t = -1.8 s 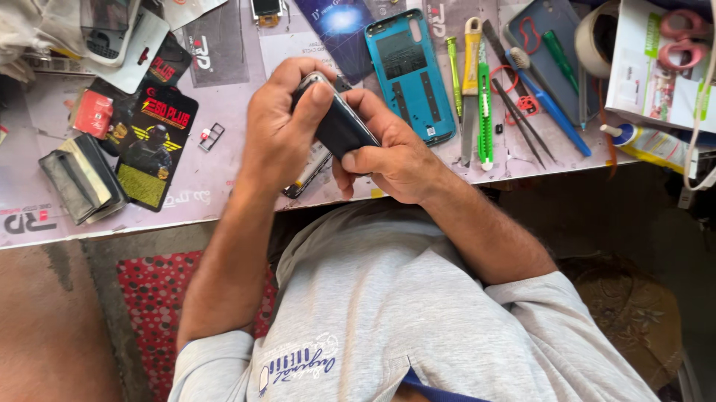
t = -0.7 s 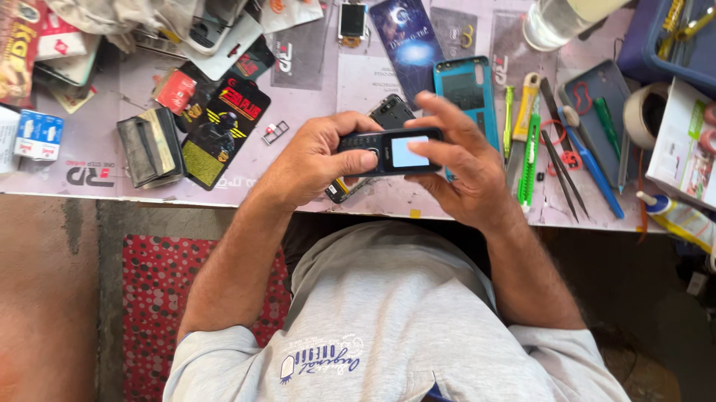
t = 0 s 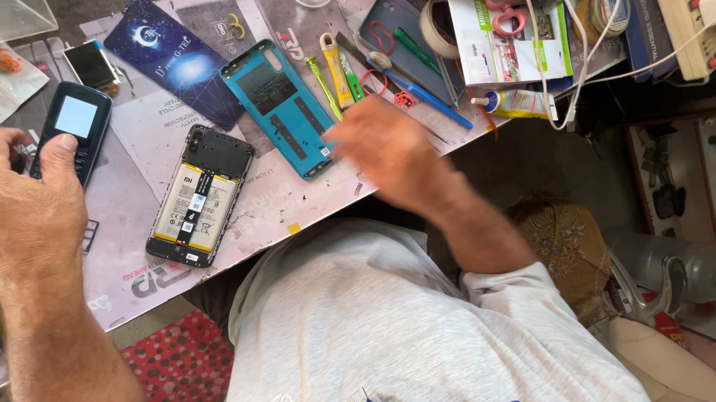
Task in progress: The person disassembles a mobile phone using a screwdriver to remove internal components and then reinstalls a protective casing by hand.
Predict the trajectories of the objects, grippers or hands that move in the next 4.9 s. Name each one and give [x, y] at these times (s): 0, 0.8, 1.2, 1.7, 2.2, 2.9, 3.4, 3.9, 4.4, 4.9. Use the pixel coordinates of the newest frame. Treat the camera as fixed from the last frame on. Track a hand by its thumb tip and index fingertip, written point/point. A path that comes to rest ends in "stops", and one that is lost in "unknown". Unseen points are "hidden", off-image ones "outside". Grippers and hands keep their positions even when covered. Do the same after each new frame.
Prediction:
dark blue keypad phone: [69, 136] [51, 152] [51, 152] [51, 152] [51, 152] [67, 118] hidden hidden hidden hidden
lime green precision screwdriver: [324, 88] [324, 88] [324, 88] [324, 88] [265, 72] [245, 135] [276, 105] [258, 108] [242, 112] [244, 113]
left hand: [65, 161]/[32, 150] [205, 225]/[154, 189] [238, 198]/[193, 159] [217, 228]/[173, 194] [219, 233]/[167, 203] [85, 146]/[27, 135] unknown
right hand: [335, 154]/[333, 138] [384, 115]/[391, 107] [433, 44]/[429, 23] [351, 104]/[349, 78] [293, 73]/[280, 56] [259, 119]/[255, 105] [309, 88]/[305, 76] [284, 101]/[298, 56] [266, 109]/[267, 63] [269, 108]/[267, 60]

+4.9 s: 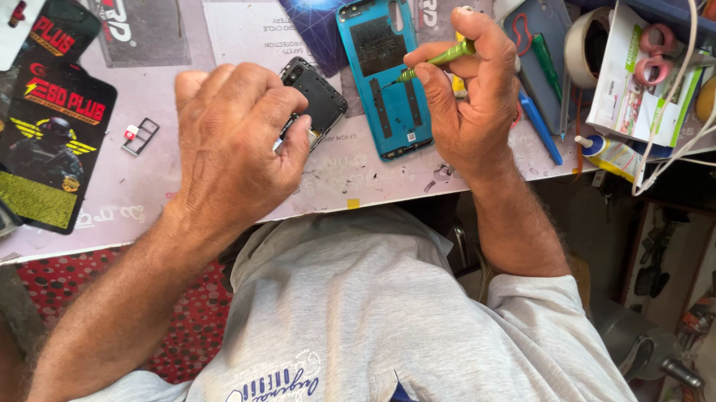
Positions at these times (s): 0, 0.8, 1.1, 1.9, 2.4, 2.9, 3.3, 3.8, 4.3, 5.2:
lime green precision screwdriver: [434, 61] [458, 113] [478, 122] [467, 120] [465, 120] [434, 93] [414, 92] [404, 90] [400, 90] [368, 96]
left hand: [308, 122]/[301, 110] [390, 132]/[381, 128] [387, 139]/[374, 142] [382, 138]/[370, 144] [382, 137]/[367, 142] [336, 165]/[332, 110] [331, 161]/[330, 114] [331, 161]/[333, 115] [331, 163]/[332, 115] [329, 153]/[331, 111]
right hand: [422, 65]/[464, 16] [450, 118]/[510, 71] [470, 132]/[547, 74] [455, 127]/[533, 75] [451, 128]/[529, 78] [419, 101]/[476, 54] [394, 99]/[438, 53] [384, 94]/[422, 52] [379, 95]/[414, 55] [362, 96]/[362, 62]

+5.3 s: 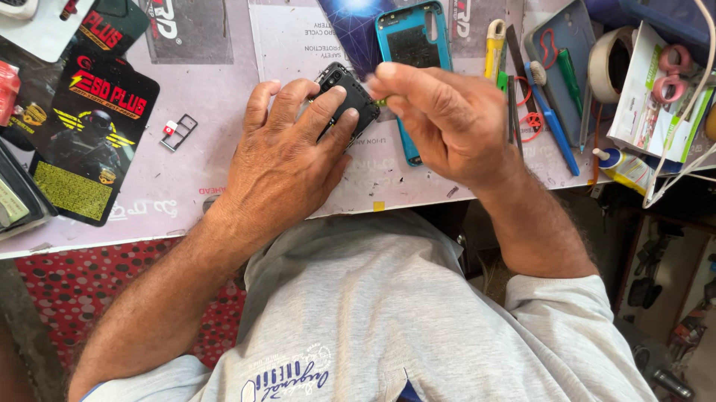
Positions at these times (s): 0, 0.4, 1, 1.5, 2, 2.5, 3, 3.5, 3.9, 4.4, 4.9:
lime green precision screwdriver: [383, 102] [377, 100] [390, 93] [403, 84] [475, 82] [495, 77] [468, 83] outside [535, 70] [482, 92] [475, 90]
left hand: [346, 156]/[350, 114] [347, 155]/[352, 112] [349, 152]/[353, 112] [344, 153]/[350, 108] [344, 160]/[348, 112] [377, 136]/[373, 117] [390, 123]/[386, 120] [361, 107]/[362, 98] [383, 108]/[367, 108] [390, 110]/[360, 113] [391, 110]/[360, 111]
right hand: [385, 103]/[392, 71] [377, 115]/[387, 72] [381, 106]/[388, 70] [391, 88]/[407, 51] [458, 82]/[493, 42] [505, 66]/[551, 14] [485, 74]/[513, 28] outside [540, 67]/[608, 1] [477, 99]/[537, 32] [472, 96]/[530, 30]

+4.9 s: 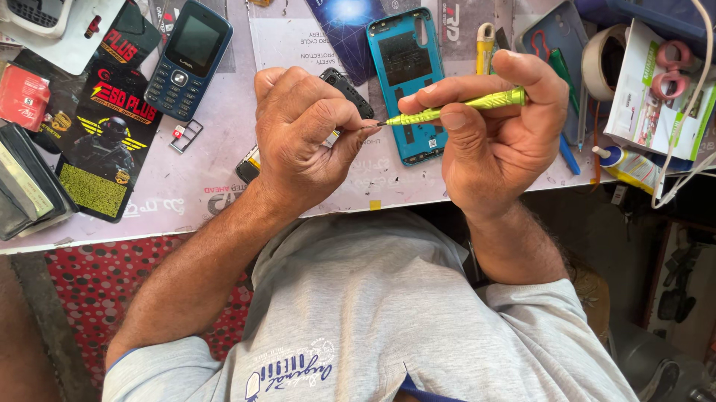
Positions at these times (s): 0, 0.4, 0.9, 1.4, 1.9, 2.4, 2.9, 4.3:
lime green precision screwdriver: [456, 108] [451, 111] [436, 100] [404, 89] [401, 87] [385, 96] [358, 92] hidden
left hand: [385, 127]/[356, 128] [382, 123]/[355, 128] [350, 157]/[336, 107] [345, 175]/[335, 119] stops
right hand: [454, 114]/[503, 55] [446, 115]/[499, 61] [429, 102]/[474, 55] [395, 95]/[423, 50] [396, 90]/[420, 48] [372, 104]/[390, 63] [360, 92]/[365, 48] [358, 104]/[350, 74]

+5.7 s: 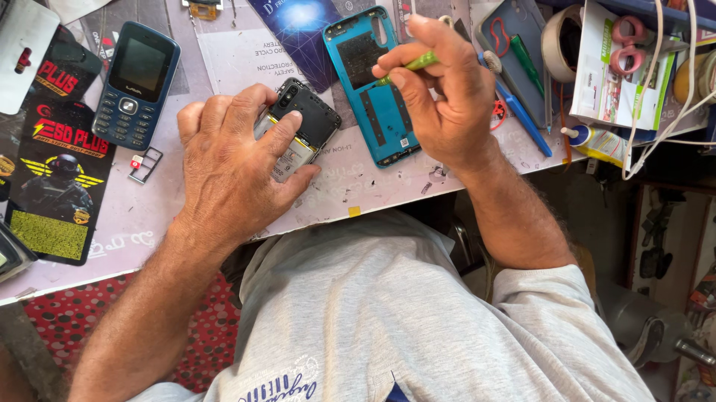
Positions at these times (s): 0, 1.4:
lime green precision screwdriver: [407, 68] [396, 110]
left hand: [313, 174]/[297, 119] [333, 133]/[318, 135]
right hand: [396, 67]/[421, 17] [392, 119]/[439, 50]

